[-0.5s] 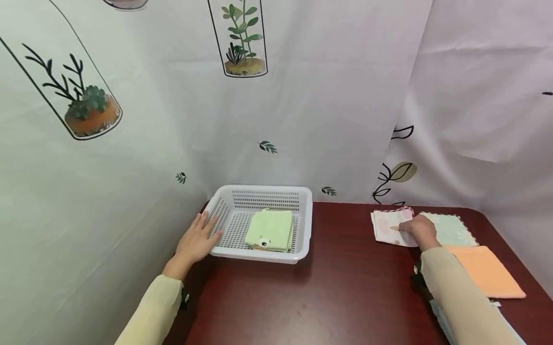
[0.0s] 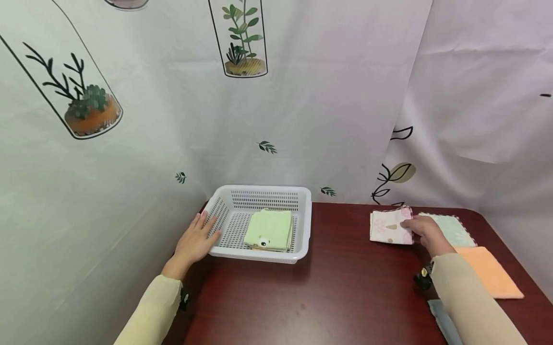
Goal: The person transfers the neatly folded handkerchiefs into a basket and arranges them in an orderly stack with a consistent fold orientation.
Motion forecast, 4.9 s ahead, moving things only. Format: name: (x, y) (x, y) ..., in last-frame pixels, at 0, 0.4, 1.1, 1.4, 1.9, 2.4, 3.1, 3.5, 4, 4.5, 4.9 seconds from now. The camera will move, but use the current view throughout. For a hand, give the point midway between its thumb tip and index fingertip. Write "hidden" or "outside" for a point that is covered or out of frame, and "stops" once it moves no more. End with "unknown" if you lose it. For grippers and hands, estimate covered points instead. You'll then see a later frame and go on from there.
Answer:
white and pink patterned handkerchief: (391, 226) (392, 225) (394, 223) (391, 222) (386, 221) (381, 220) (370, 219) (363, 217) (354, 214) (344, 211) (336, 209)

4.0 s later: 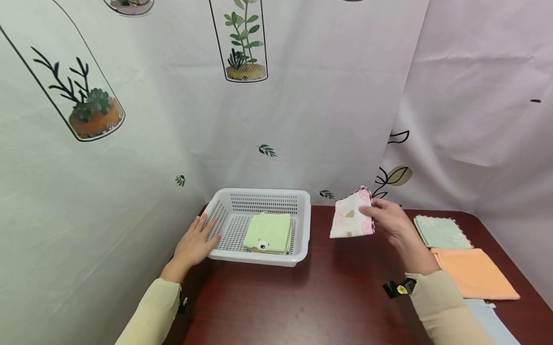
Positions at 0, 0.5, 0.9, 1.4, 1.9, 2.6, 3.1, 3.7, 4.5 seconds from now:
white and pink patterned handkerchief: (353, 216) (343, 213) (335, 211) (325, 210) (315, 208) (302, 211) (293, 213) (284, 215) (274, 218)
right hand: (358, 207) (348, 205) (340, 204) (330, 202) (319, 201) (305, 202) (297, 203) (287, 205) (277, 208)

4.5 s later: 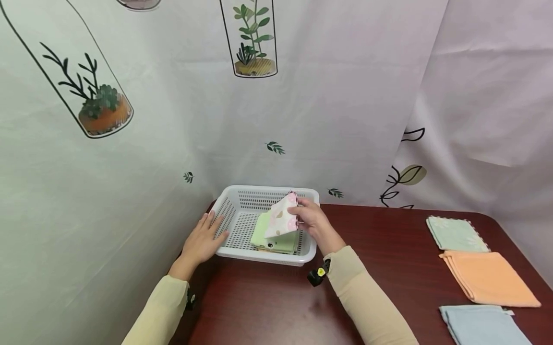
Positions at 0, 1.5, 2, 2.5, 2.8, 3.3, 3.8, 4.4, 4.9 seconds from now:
white and pink patterned handkerchief: (282, 217) (268, 222) (269, 225) (276, 231) stops
right hand: (285, 206) (272, 213) (278, 214) (294, 205) (302, 204) (313, 205) (324, 205) (341, 207) (360, 208)

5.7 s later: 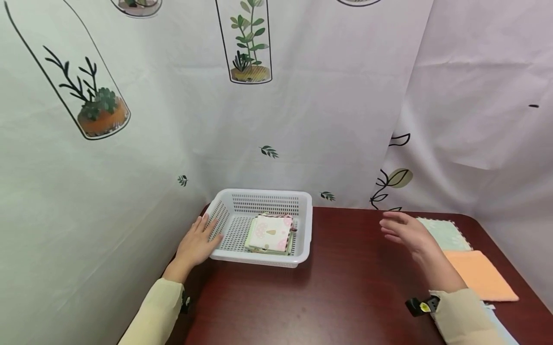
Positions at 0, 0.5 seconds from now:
right hand: (380, 219) (399, 230)

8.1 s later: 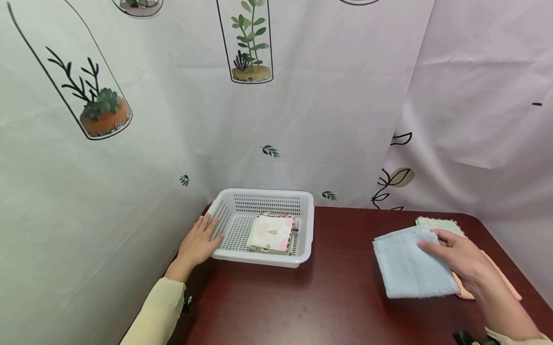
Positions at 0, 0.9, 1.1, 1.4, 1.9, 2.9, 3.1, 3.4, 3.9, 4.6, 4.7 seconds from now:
light blue handkerchief: (413, 263) (396, 256) (392, 254) (387, 252) (377, 247) (357, 236) (353, 234) (348, 231) (336, 226) (318, 221) (316, 221)
right hand: (417, 243) (399, 236) (393, 235) (389, 234) (381, 227) (361, 216) (357, 215) (353, 212) (342, 208) (324, 204) (321, 204)

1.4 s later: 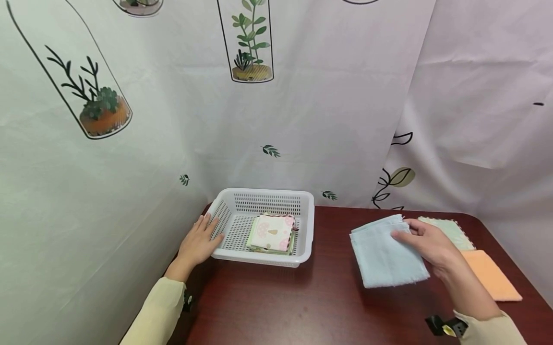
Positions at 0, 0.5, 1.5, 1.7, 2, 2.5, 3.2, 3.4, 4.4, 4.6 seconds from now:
light blue handkerchief: (388, 252) (378, 247) (357, 236) (353, 234) (348, 231) (337, 226) (319, 221) (316, 221) (292, 218) (288, 220)
right hand: (390, 234) (381, 227) (362, 216) (358, 215) (353, 212) (342, 208) (325, 204) (322, 204) (300, 205) (297, 205)

